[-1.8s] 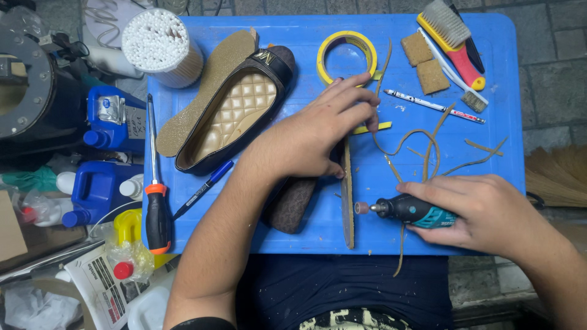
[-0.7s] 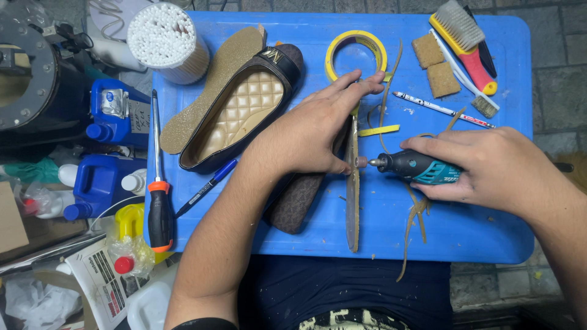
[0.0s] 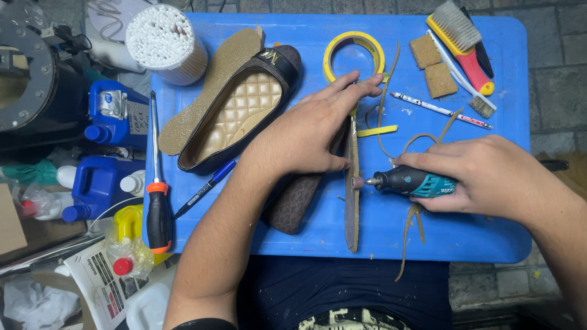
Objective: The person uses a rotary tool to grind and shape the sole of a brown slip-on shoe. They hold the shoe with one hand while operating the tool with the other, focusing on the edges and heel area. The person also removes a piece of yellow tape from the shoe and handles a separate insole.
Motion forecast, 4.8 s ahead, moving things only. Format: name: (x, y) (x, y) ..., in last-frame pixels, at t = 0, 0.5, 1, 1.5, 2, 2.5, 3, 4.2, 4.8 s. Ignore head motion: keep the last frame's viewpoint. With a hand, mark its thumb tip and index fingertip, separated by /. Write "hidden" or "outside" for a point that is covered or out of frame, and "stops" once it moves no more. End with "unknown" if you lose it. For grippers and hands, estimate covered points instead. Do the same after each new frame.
teal and black rotary tool: (435, 185) (436, 197) (434, 226) (429, 254) (505, 128) (467, 128) (447, 157) (436, 188) (455, 174)
brown slip-on shoe with yellow-taped sole: (312, 177) (313, 177) (313, 177) (314, 177) (345, 103) (345, 103) (326, 151) (323, 109) (306, 96)
left hand: (347, 168)/(380, 83) (345, 167)/(379, 82) (345, 167)/(379, 85) (344, 167)/(380, 90) (418, 183)/(399, 152) (444, 208)/(431, 166) (350, 154)/(321, 142) (293, 99)/(317, 71) (283, 109)/(296, 75)
right hand: (422, 203)/(397, 161) (422, 215)/(400, 171) (426, 243)/(396, 201) (424, 274)/(397, 230) (484, 109)/(490, 82) (480, 85)/(453, 84) (432, 176)/(437, 133) (418, 213)/(397, 176) (323, 149)/(323, 95)

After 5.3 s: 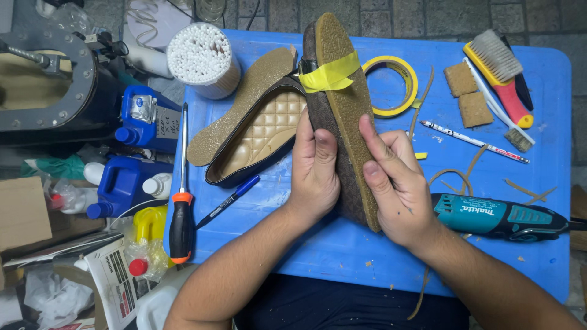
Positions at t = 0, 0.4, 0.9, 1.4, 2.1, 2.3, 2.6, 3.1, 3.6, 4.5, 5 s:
brown slip-on shoe with yellow-taped sole: (338, 122) (340, 122) (340, 120) (356, 128) (359, 136) (339, 124) (322, 113) (313, 104) (307, 101) (324, 99) (322, 99)
left hand: (325, 136)/(334, 99) (328, 135)/(330, 93) (347, 134)/(338, 97) (377, 152)/(362, 110) (379, 162)/(370, 115) (359, 135)/(348, 97) (335, 116)/(321, 83) (329, 115)/(310, 81) (318, 114)/(296, 80) (342, 126)/(321, 81) (331, 115)/(319, 83)
right hand: (364, 168)/(365, 123) (368, 162)/(364, 115) (368, 162)/(366, 115) (373, 172)/(384, 124) (371, 182)/(380, 122) (356, 178)/(366, 125) (355, 182)/(345, 155) (342, 210)/(351, 163) (337, 214)/(343, 156) (332, 218)/(361, 137) (363, 201)/(375, 130)

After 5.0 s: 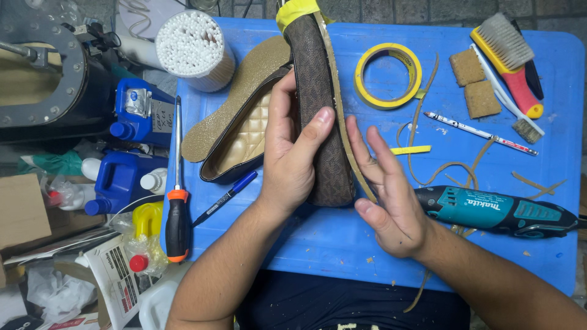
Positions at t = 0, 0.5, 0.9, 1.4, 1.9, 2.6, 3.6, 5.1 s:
teal and black rotary tool: (488, 210) (488, 210) (488, 210) (473, 206) (526, 194) (561, 206) (470, 193) (471, 200)
brown slip-on shoe with yellow-taped sole: (317, 94) (319, 95) (350, 137) (343, 134) (332, 147) (348, 128) (347, 132) (348, 135)
left hand: (326, 113)/(314, 79) (331, 115)/(318, 83) (358, 153)/(351, 119) (348, 173)/(354, 130) (510, 313)/(489, 229) (347, 202)/(372, 172) (373, 183)/(385, 175) (372, 189)/(387, 180)
right hand: (360, 201)/(372, 127) (345, 204)/(352, 159) (389, 219)/(403, 182) (446, 219)/(453, 177) (513, 167)/(494, 155) (502, 221)/(510, 167) (449, 211)/(435, 167) (445, 217)/(431, 174)

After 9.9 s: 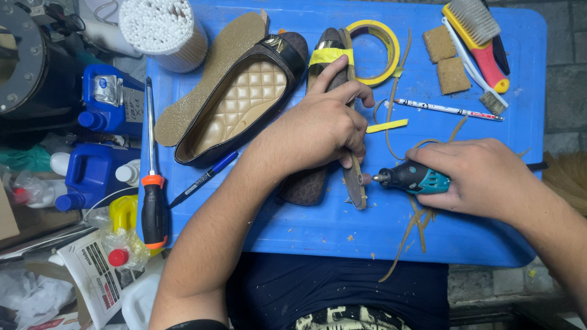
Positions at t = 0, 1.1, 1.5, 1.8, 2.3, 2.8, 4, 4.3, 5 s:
teal and black rotary tool: (443, 180) (443, 191) (443, 198) (444, 196) (445, 197) (446, 199) (436, 196) (438, 199) (438, 201)
left hand: (350, 165)/(363, 157) (350, 168)/(365, 156) (350, 167)/(364, 156) (350, 167)/(364, 156) (350, 167)/(365, 156) (351, 167)/(366, 157) (350, 188)/(359, 185) stops
right hand: (418, 197)/(409, 155) (421, 211)/(406, 169) (417, 215)/(405, 177) (416, 213)/(407, 173) (417, 213)/(408, 173) (420, 216)/(410, 174) (414, 216)/(405, 174) (415, 217)/(403, 177) (417, 219)/(405, 179)

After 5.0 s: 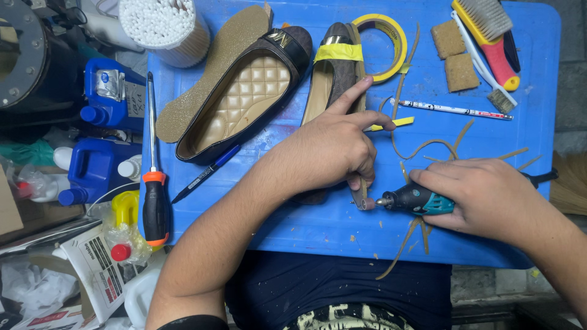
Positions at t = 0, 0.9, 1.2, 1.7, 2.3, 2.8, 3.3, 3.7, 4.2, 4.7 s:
teal and black rotary tool: (448, 201) (450, 201) (449, 203) (515, 129) (461, 120) (467, 126) (463, 123) (473, 136) stops
brown slip-on shoe with yellow-taped sole: (331, 105) (334, 103) (336, 103) (339, 103) (339, 103) (334, 109) (335, 115) (364, 88) (359, 84) (362, 82)
left hand: (356, 187)/(367, 182) (355, 185)/(368, 180) (357, 184)/(369, 179) (409, 193)/(387, 164) (430, 189)/(398, 181) (362, 115)/(320, 124) (349, 90)/(340, 113) (349, 100)/(367, 80) (355, 101)/(357, 88) (358, 102)/(362, 85)
right hand: (425, 218)/(413, 178) (427, 217)/(421, 180) (428, 220)/(415, 184) (473, 122)/(509, 92) (435, 101)/(451, 75) (433, 119)/(473, 95) (433, 121)/(472, 97) (395, 125)/(409, 66) (381, 116)/(387, 69) (378, 125)/(386, 79)

